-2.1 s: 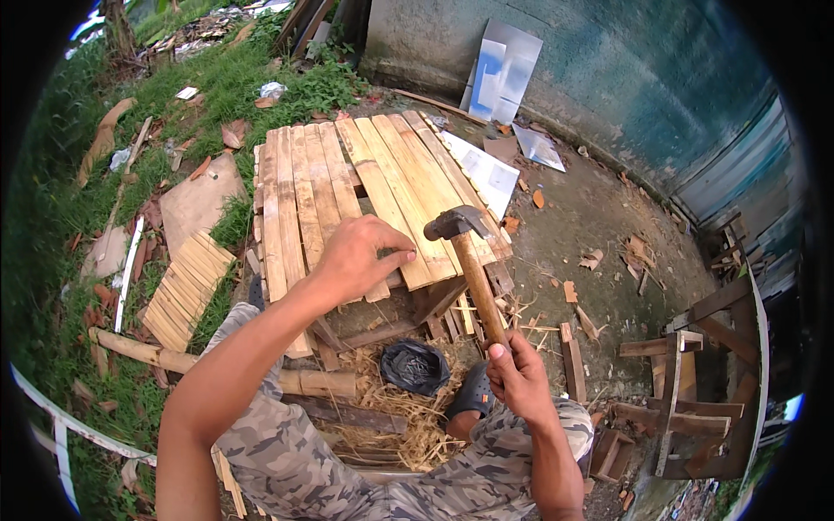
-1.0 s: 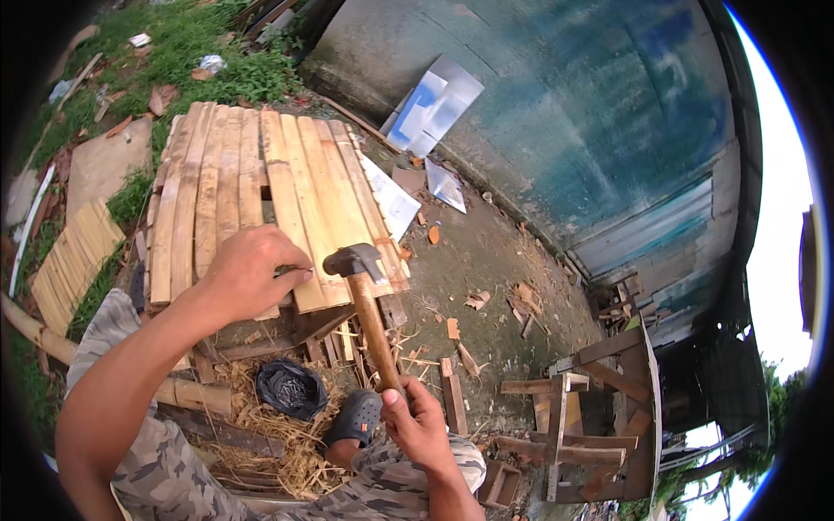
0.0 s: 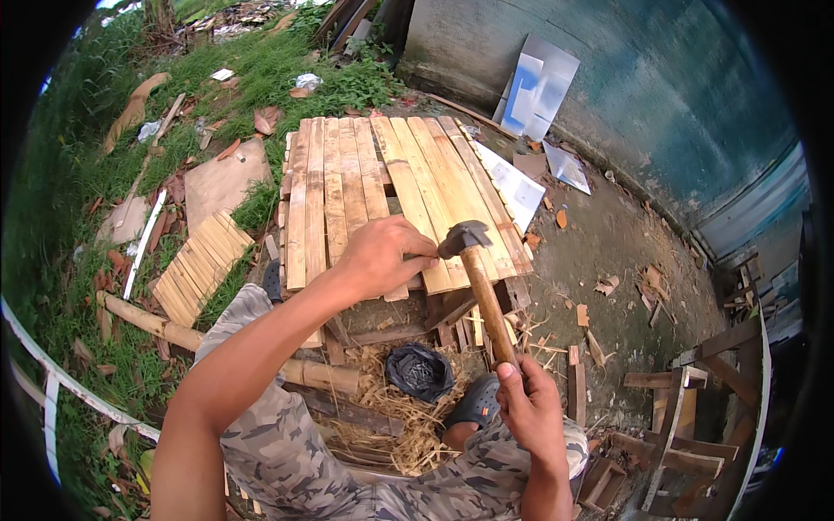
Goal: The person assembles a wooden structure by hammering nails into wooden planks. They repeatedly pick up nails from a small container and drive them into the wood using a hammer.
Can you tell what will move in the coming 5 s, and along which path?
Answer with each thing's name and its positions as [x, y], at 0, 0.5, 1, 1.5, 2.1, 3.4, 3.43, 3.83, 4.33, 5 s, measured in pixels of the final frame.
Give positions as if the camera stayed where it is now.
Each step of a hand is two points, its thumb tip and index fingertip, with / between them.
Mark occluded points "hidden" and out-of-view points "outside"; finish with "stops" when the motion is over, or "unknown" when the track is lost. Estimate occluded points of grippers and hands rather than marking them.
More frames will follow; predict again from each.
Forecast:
claw hammer with wooden handle: [485, 294] [492, 284] [499, 282] [515, 277] [504, 282] [493, 293] [493, 294] [487, 286] [532, 267] [526, 278]
left hand: [431, 263]/[432, 256] [430, 263]/[429, 258] [429, 266]/[430, 258] [429, 266]/[429, 257] [424, 266]/[426, 256] [427, 194]/[399, 166] [430, 194]/[397, 164] [446, 200]/[430, 163] [450, 204]/[436, 167] [453, 204]/[438, 166]
right hand: [503, 365]/[497, 375] [504, 366]/[499, 369] [512, 361]/[502, 370] [516, 362]/[508, 367] [511, 363]/[505, 367] [504, 359]/[501, 358] [504, 359]/[500, 358] [501, 361]/[492, 363] [524, 363]/[513, 365] [523, 367]/[511, 379]

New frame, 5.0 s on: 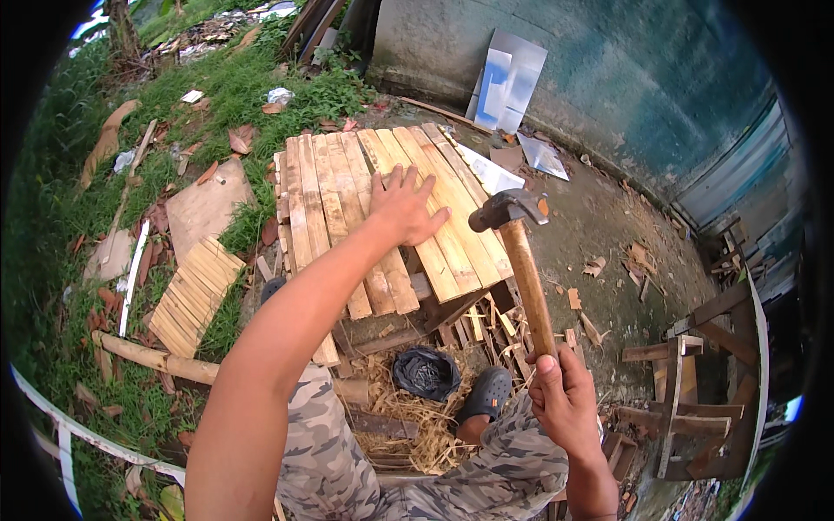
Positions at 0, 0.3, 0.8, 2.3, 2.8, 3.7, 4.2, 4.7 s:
claw hammer with wooden handle: [526, 276] [519, 276] [508, 285] [501, 293] [540, 282] [529, 284] [530, 301] [537, 304]
right hand: [534, 357]/[523, 369] [530, 358]/[522, 368] [517, 364]/[514, 374] [524, 361]/[514, 378] [530, 359]/[515, 380] [535, 352]/[518, 379] [532, 346]/[519, 368] [531, 355]/[518, 372]

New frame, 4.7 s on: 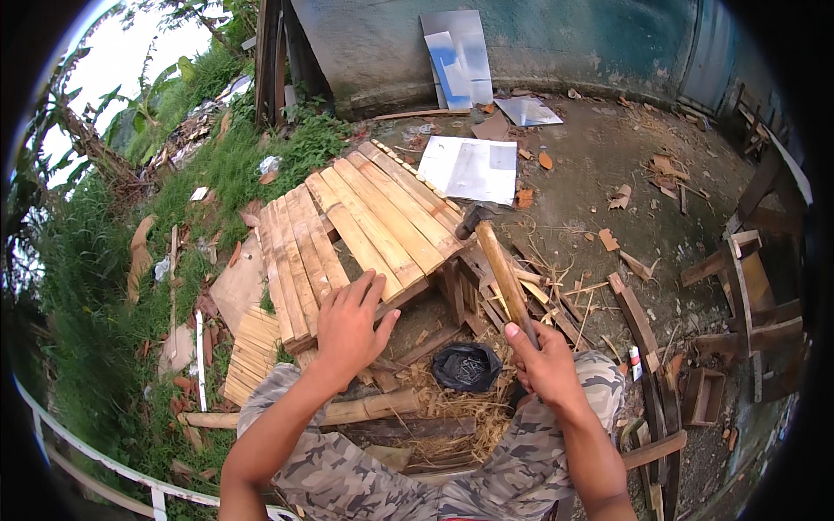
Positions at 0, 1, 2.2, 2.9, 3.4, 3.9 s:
claw hammer with wooden handle: [503, 271] [514, 289] [551, 283] [553, 281] [554, 282] [555, 273]
left hand: [392, 314]/[381, 279] [387, 302]/[378, 275] [456, 379]/[458, 377] [457, 379]/[455, 382] [458, 374]/[454, 375] [484, 337]/[482, 334]
right hand: [509, 326]/[509, 347] [518, 340]/[521, 348] [559, 336]/[558, 350] [561, 337]/[563, 350] [558, 337]/[561, 348] [548, 331]/[553, 343]

